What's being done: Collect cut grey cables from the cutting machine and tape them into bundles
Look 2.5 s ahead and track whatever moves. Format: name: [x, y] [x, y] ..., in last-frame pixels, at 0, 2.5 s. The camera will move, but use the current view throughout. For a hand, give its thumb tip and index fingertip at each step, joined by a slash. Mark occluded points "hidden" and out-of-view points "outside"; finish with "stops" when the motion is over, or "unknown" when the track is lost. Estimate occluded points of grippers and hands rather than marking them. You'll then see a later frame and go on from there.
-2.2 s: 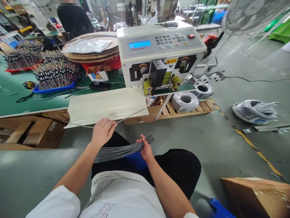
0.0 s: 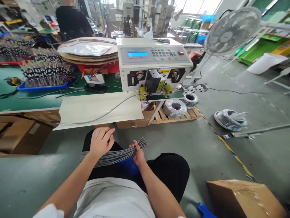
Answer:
left hand: [111, 137]/[114, 130] [109, 151]/[115, 146]

